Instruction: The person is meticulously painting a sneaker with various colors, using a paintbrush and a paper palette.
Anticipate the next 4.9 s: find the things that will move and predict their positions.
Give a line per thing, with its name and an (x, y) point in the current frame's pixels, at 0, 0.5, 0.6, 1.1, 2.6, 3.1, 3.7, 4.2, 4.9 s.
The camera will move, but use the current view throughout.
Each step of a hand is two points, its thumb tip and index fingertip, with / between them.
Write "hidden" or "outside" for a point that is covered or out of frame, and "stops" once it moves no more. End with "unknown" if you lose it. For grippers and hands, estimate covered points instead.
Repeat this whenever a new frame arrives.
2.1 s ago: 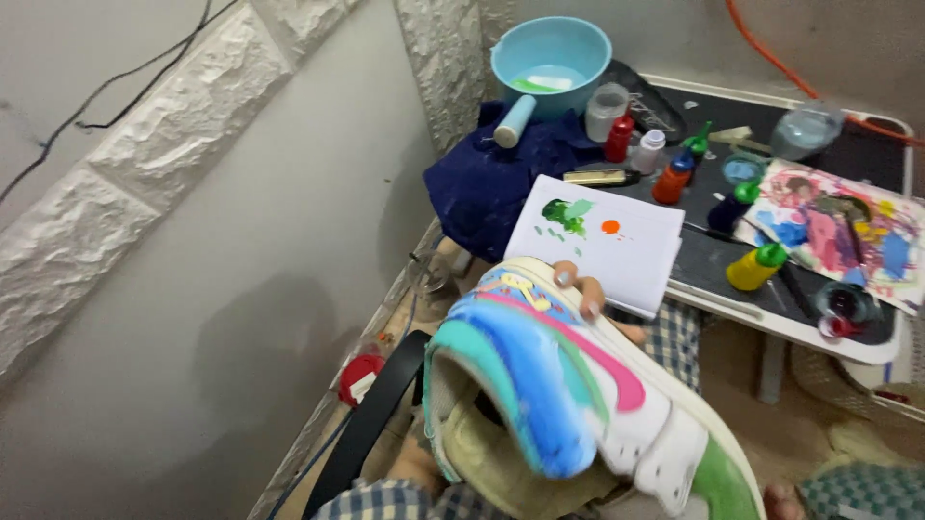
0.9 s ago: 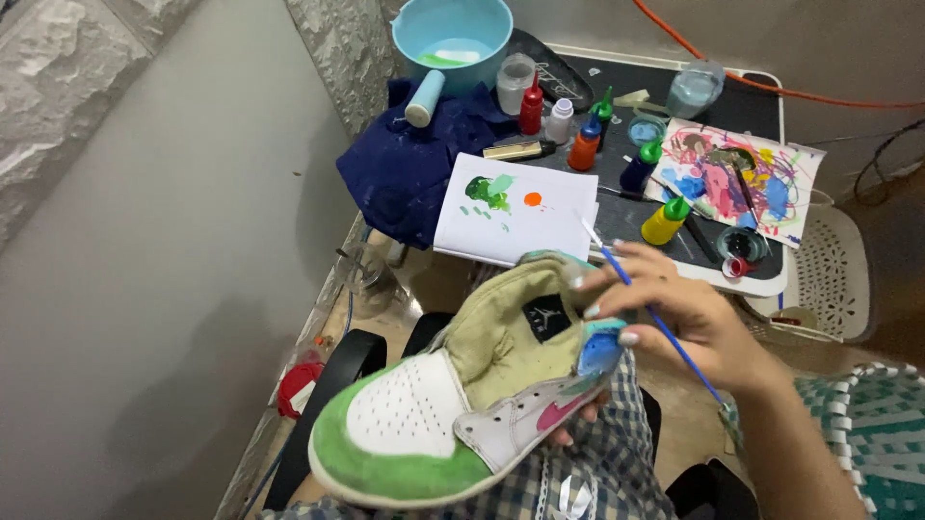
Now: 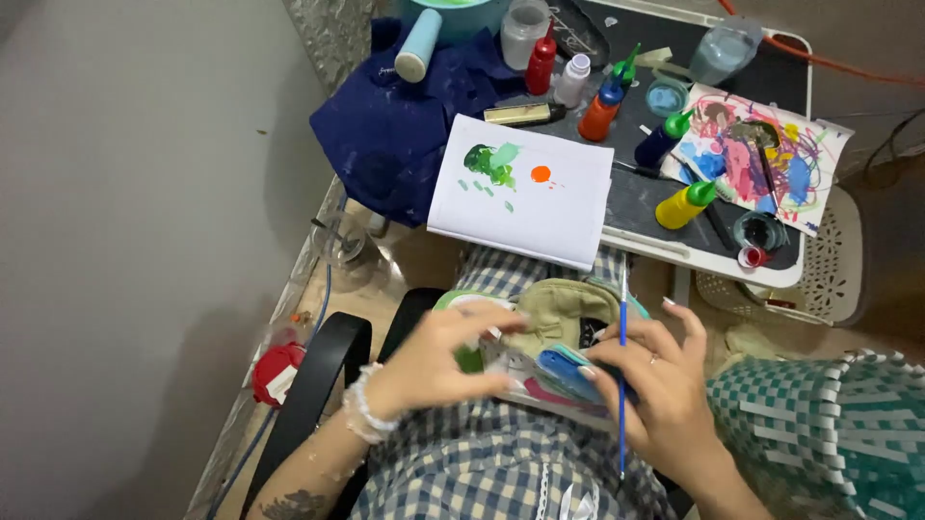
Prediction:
thin blue paintbrush: (623, 361) (841, 193) (892, 154) (792, 28) (631, 166) (651, 175) (650, 172) (874, 24) (847, 17)
left hand: (511, 372)/(523, 320) (536, 380)/(530, 381) (536, 381)/(528, 381) (530, 372)/(507, 372) (526, 365)/(520, 367) (524, 360)/(510, 362) (522, 361)/(511, 363) (524, 363)/(500, 364) (522, 361)/(493, 361)
right hand: (593, 368)/(590, 358) (764, 252)/(725, 226) (852, 122)/(804, 128) (780, 24)/(781, 28) (624, 155)/(635, 148) (652, 169)/(666, 162) (649, 174)/(653, 170) (868, 14)/(882, 15) (855, 6)/(864, 6)

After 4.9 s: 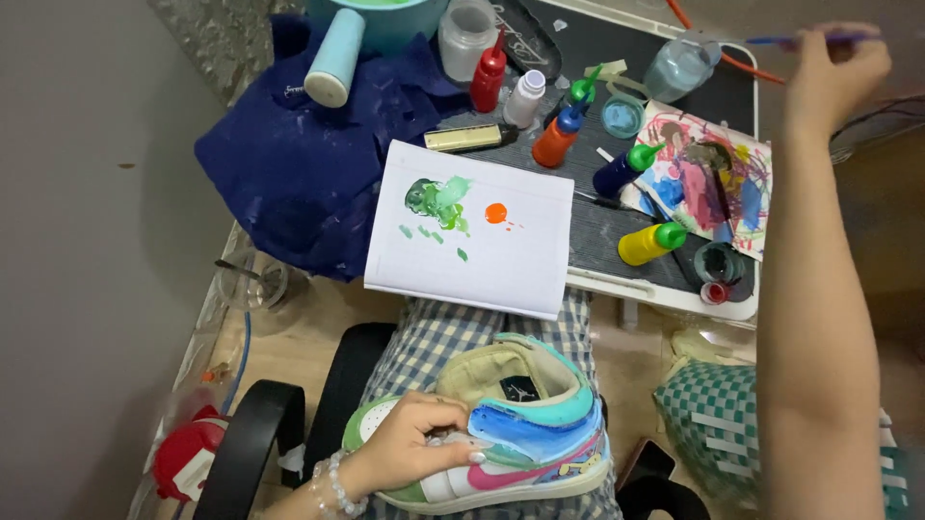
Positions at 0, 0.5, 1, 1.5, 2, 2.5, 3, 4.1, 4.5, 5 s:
colorful painted sneaker: (491, 433) (492, 433) (488, 409) (487, 397) stops
thin blue paintbrush: (798, 39) (795, 73) (770, 354) outside (584, 518) (641, 518) (633, 481) (632, 499) (628, 500) (635, 506)
left hand: (485, 452)/(451, 450) (481, 445)/(468, 442) (472, 423)/(458, 424) (467, 396)/(461, 412) (471, 392)/(471, 409) (468, 387)/(470, 403) stops
right hand: (805, 28)/(816, 29) (806, 64)/(818, 85) (811, 372)/(800, 352) outside/(648, 514) (574, 509)/(576, 493) (640, 518)/(638, 500) (626, 471)/(623, 464) (612, 482)/(612, 469) (610, 482)/(605, 470) (615, 484)/(613, 470)

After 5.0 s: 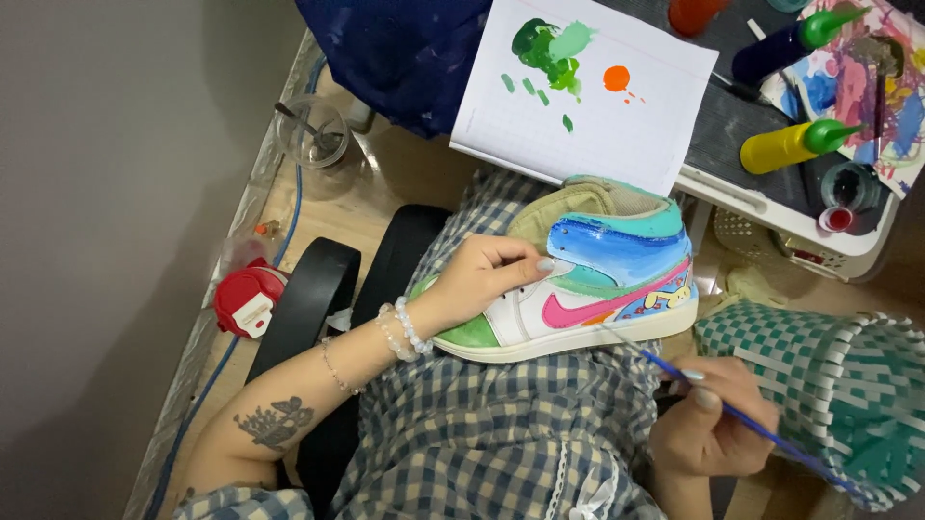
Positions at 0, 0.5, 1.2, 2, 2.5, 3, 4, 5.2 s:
thin blue paintbrush: (726, 409) (740, 408) (737, 411) (700, 412) (703, 416) (702, 423) (712, 416) (715, 421)
right hand: (709, 385)/(703, 373) (725, 384)/(725, 372) (724, 381)/(705, 362) (679, 386)/(657, 383) (670, 382)/(655, 373) (687, 392)/(663, 391) (686, 383)/(676, 367) (695, 396)/(674, 384)

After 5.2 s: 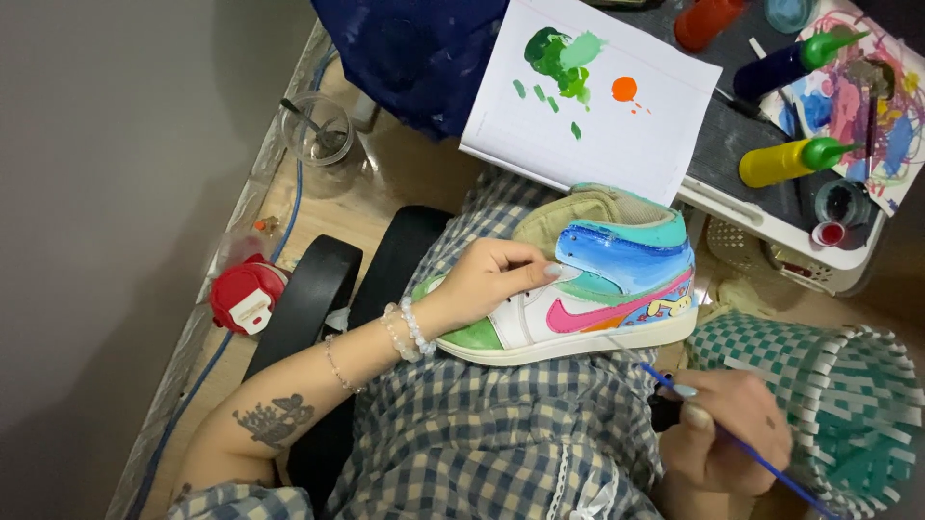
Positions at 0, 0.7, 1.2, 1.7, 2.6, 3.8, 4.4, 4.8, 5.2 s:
thin blue paintbrush: (718, 426) (729, 410) (706, 410) (708, 422) (712, 418) (734, 417) (730, 423) (725, 427) (684, 425)
right hand: (700, 401)/(677, 389) (702, 377)/(682, 371) (672, 376)/(651, 369) (688, 396)/(660, 391) (681, 381)/(661, 378) (707, 375)/(677, 368) (714, 390)/(681, 394) (701, 386)/(677, 381) (655, 398)/(644, 388)

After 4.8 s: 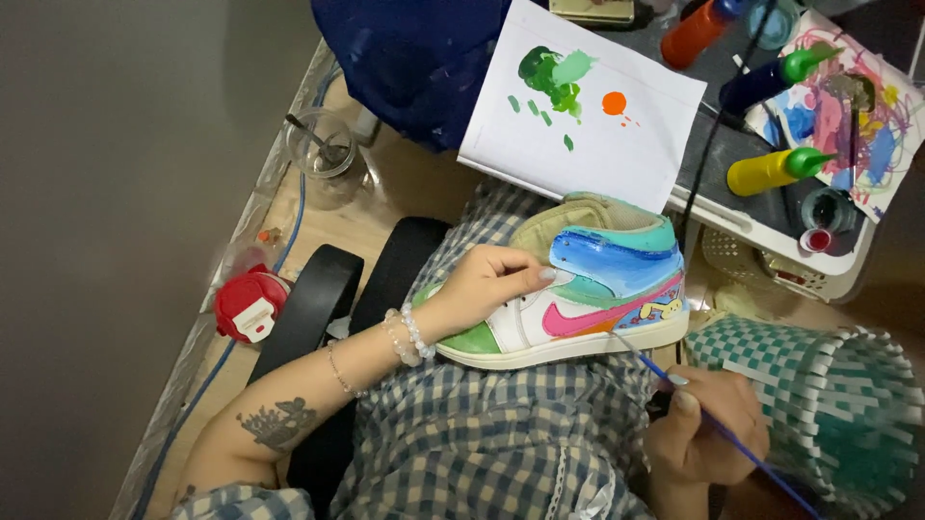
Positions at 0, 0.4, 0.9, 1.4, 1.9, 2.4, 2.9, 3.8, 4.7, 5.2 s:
thin blue paintbrush: (715, 426) (675, 425) (663, 420) (676, 413) (803, 425) outside outside (739, 131) (762, 125) (751, 386)
left hand: (552, 275)/(537, 298) (551, 276)/(542, 297) (552, 275)/(543, 296) (551, 275)/(544, 294) (544, 269)/(516, 291) (536, 272)/(512, 296) (534, 270)/(519, 291) (553, 272)/(527, 295) (550, 269)/(534, 288) (559, 272)/(538, 295)
right hand: (691, 386)/(669, 383) (647, 399)/(636, 390) (636, 394)/(619, 387) (641, 382)/(626, 381) (834, 429)/(805, 429) outside outside (722, 116)/(706, 117) (766, 118)/(777, 111) (756, 378)/(786, 373)

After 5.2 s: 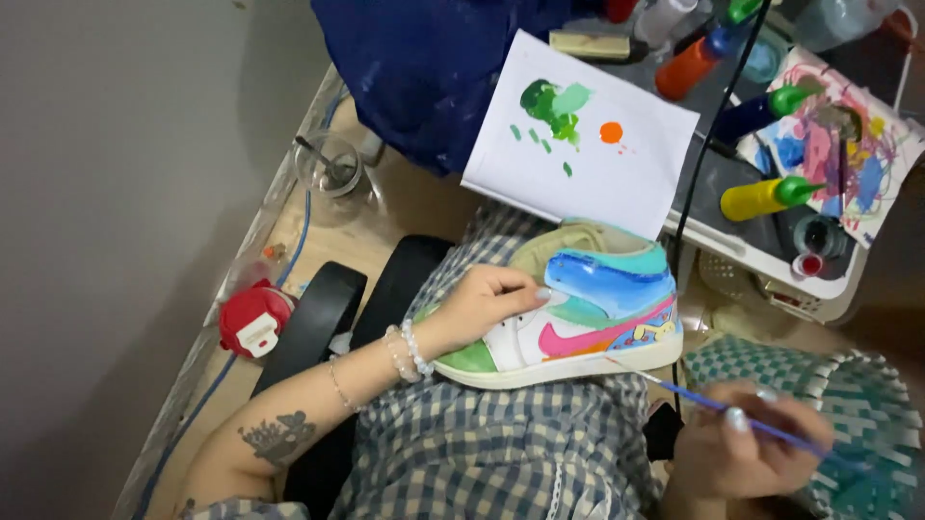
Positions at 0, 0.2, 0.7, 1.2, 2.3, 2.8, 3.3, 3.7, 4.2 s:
thin blue paintbrush: (730, 412) (689, 428) (652, 432) (649, 431) (665, 426) (669, 428) (668, 428) (685, 426) (677, 436)
right hand: (735, 404)/(764, 399) (675, 415)/(711, 410) (627, 412)/(646, 397) (628, 413)/(644, 400) (635, 399)/(657, 402) (645, 405)/(666, 406) (645, 404)/(667, 405) (658, 401)/(680, 403) (637, 414)/(663, 410)

